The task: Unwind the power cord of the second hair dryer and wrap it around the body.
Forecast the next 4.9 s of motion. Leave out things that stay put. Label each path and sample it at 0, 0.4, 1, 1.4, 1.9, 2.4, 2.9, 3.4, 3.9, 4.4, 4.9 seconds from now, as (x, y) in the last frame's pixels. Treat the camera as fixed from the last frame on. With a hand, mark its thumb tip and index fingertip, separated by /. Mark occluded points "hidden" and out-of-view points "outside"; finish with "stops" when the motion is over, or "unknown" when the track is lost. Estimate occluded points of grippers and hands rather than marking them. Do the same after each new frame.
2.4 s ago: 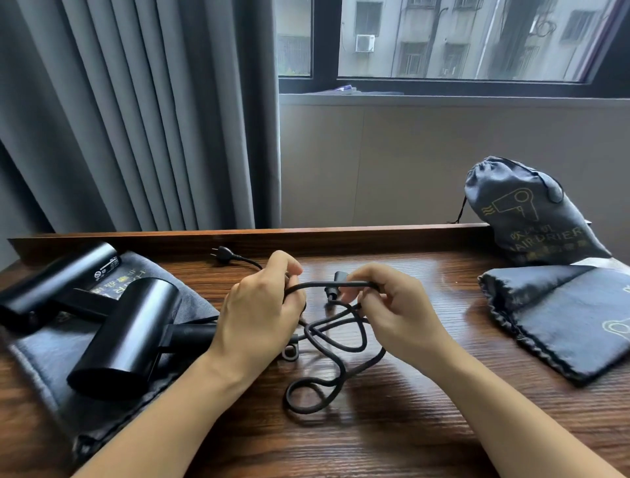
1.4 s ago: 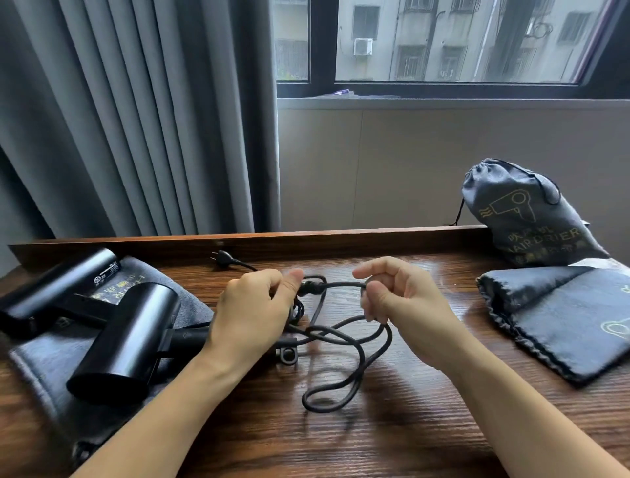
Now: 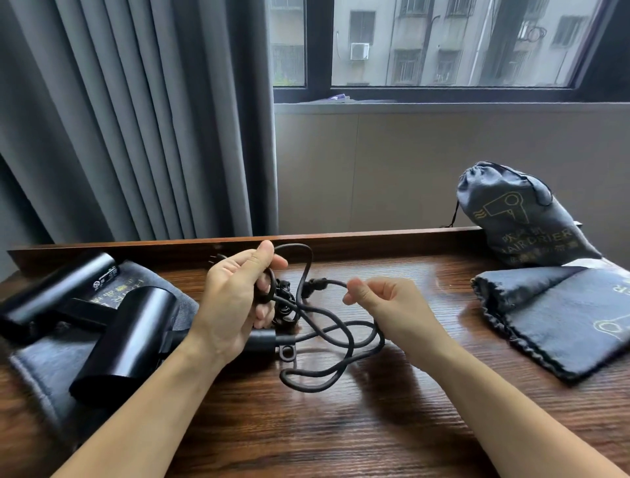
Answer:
black hair dryer power cord: (327, 330) (325, 324) (332, 314) (317, 307) (320, 335) (346, 347) (348, 350) (342, 340) (342, 338) (343, 337) (334, 332)
left hand: (268, 244)/(284, 266) (280, 258)/(299, 265) (329, 318)/(329, 276) (288, 265)/(295, 264) (297, 273)/(313, 276) (320, 293)/(332, 299) (328, 297)/(330, 301) (312, 278)/(313, 287) (309, 282)/(309, 287) (301, 287)/(293, 289) (276, 263)/(276, 268)
right hand: (350, 278)/(346, 303) (348, 281)/(365, 311) (356, 284)/(351, 299) (362, 272)/(358, 293) (355, 328)/(345, 337) (355, 280)/(346, 276) (361, 305)/(354, 298) (351, 283)/(358, 293) (360, 309)/(348, 292) (344, 292)/(357, 289) (377, 281)/(365, 292)

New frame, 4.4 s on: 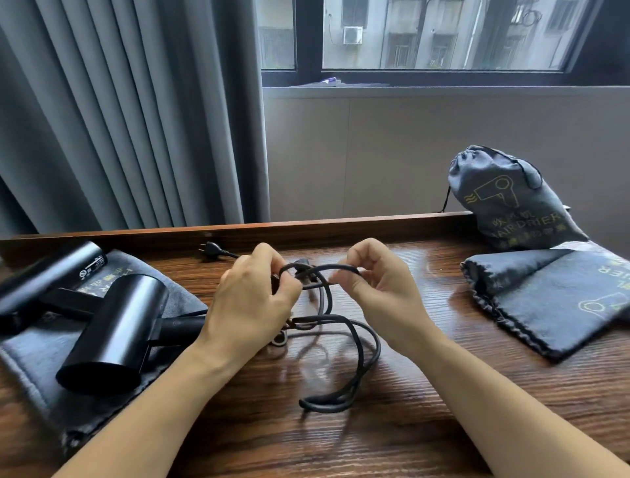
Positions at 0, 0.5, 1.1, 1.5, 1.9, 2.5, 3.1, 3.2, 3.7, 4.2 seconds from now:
black hair dryer power cord: (333, 320) (324, 315) (323, 306) (320, 304) (320, 318) (319, 287) (316, 294) (317, 295) (325, 308) (317, 297)
left hand: (291, 271)/(283, 274) (265, 248)/(266, 253) (258, 250)/(262, 254) (264, 255)/(264, 260) (275, 263)/(281, 261) (236, 235)/(242, 229) (233, 233)/(239, 227) (241, 238)/(249, 229) (261, 247)/(270, 243) (264, 251)/(267, 247)
right hand: (333, 276)/(346, 272) (367, 263)/(354, 275) (372, 236)/(343, 271) (383, 237)/(351, 260) (381, 241)/(358, 278) (406, 229)/(419, 224) (372, 256)/(355, 264) (371, 259)/(352, 270) (393, 241)/(395, 225) (330, 298)/(340, 291)

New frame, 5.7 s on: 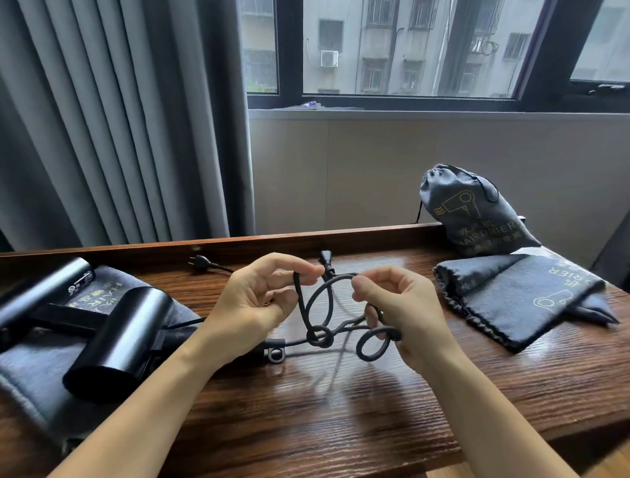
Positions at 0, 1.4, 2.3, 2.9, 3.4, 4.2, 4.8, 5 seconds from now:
black hair dryer power cord: (327, 330) (307, 338) (329, 347) (321, 343) (318, 339) (320, 339) stops
left hand: (288, 295)/(304, 272) (261, 268)/(273, 257) (293, 283)/(292, 273) (290, 277)/(290, 271) (285, 267)/(291, 270) (280, 286)/(279, 296) (277, 291)/(283, 284) (279, 301)/(287, 298)
right hand: (355, 282)/(358, 283) (314, 289)/(327, 326) (295, 282)/(295, 277) (305, 273)/(308, 274) (308, 269)/(305, 277) (306, 278)/(311, 289) (310, 289)/(310, 294) (325, 299)/(309, 297)

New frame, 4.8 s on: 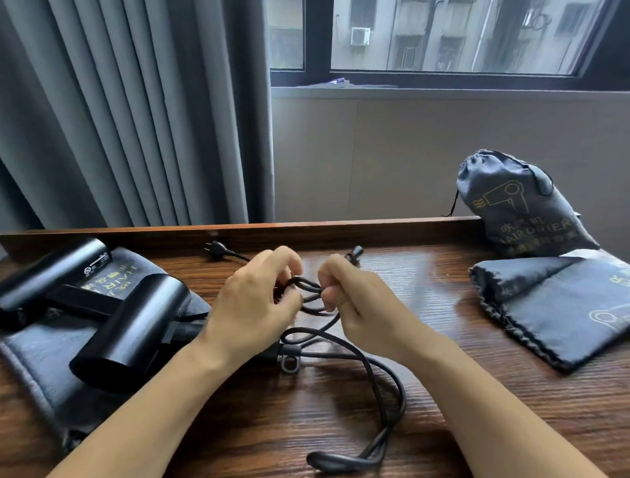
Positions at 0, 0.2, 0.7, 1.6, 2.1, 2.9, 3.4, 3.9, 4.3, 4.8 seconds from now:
black hair dryer power cord: (340, 340) (340, 340) (337, 340) (346, 305) (336, 309) (352, 343) (356, 348) (346, 328) (343, 339) (344, 335)
left hand: (293, 286)/(299, 280) (295, 298)/(303, 296) (280, 289)/(258, 275) (270, 250)/(292, 254) (266, 244)/(290, 248) (310, 270)/(325, 278) (319, 278)/(335, 287) (284, 251)/(301, 249) (301, 264)/(316, 251) (263, 237)/(284, 248)
right hand: (329, 287)/(329, 293) (345, 298)/(328, 296) (343, 265)/(340, 276) (343, 254)/(326, 267) (354, 246)/(336, 254) (364, 233)/(381, 260) (404, 210)/(403, 231) (404, 244)/(403, 250) (329, 289)/(320, 266) (371, 245)/(369, 249)

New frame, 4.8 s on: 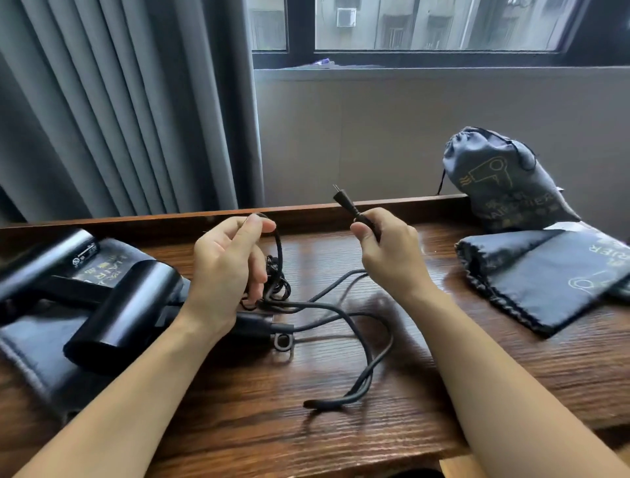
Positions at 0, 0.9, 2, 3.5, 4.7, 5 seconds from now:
black hair dryer: (130, 316) (130, 316) (139, 339) (151, 329) (82, 262) (96, 323)
black hair dryer power cord: (335, 310) (346, 323) (352, 251) (375, 194) (272, 82) (290, 192)
left hand: (250, 218)/(272, 228) (330, 214)/(349, 216) (221, 176)/(216, 179) (169, 71)/(162, 97) outside outside/(104, 27)
right hand: (359, 224)/(357, 227) (341, 241)/(334, 261) (462, 300)/(439, 291) (360, 90)/(362, 143) (389, 120)/(413, 157) (388, 30)/(378, 104)

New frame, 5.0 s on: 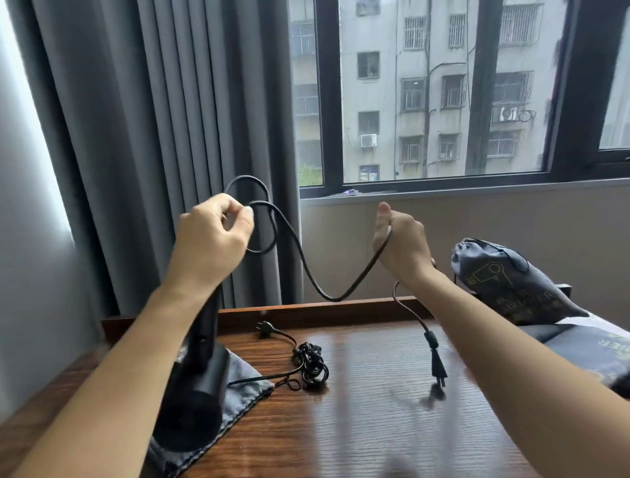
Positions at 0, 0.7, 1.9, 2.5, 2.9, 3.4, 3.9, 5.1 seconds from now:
black hair dryer: (195, 389) (247, 390) (236, 415) (303, 389) (330, 379) (351, 346) (342, 279) (341, 275)
black hair dryer power cord: (330, 296) (326, 274) (319, 299) (309, 312) (344, 345) stops
left hand: (248, 208)/(246, 223) (303, 234)/(290, 255) (273, 215)/(258, 248) (242, 221)/(243, 248) (228, 255)/(235, 273) (268, 317)/(266, 328) (298, 324)/(284, 339) (326, 324)/(321, 328)
right hand: (386, 203)/(384, 241) (326, 231)/(349, 254) (372, 329)/(380, 336) (349, 339)/(351, 326) (341, 360)/(336, 355) (370, 338)/(345, 298) (368, 257)/(343, 266) (333, 277)/(333, 262)

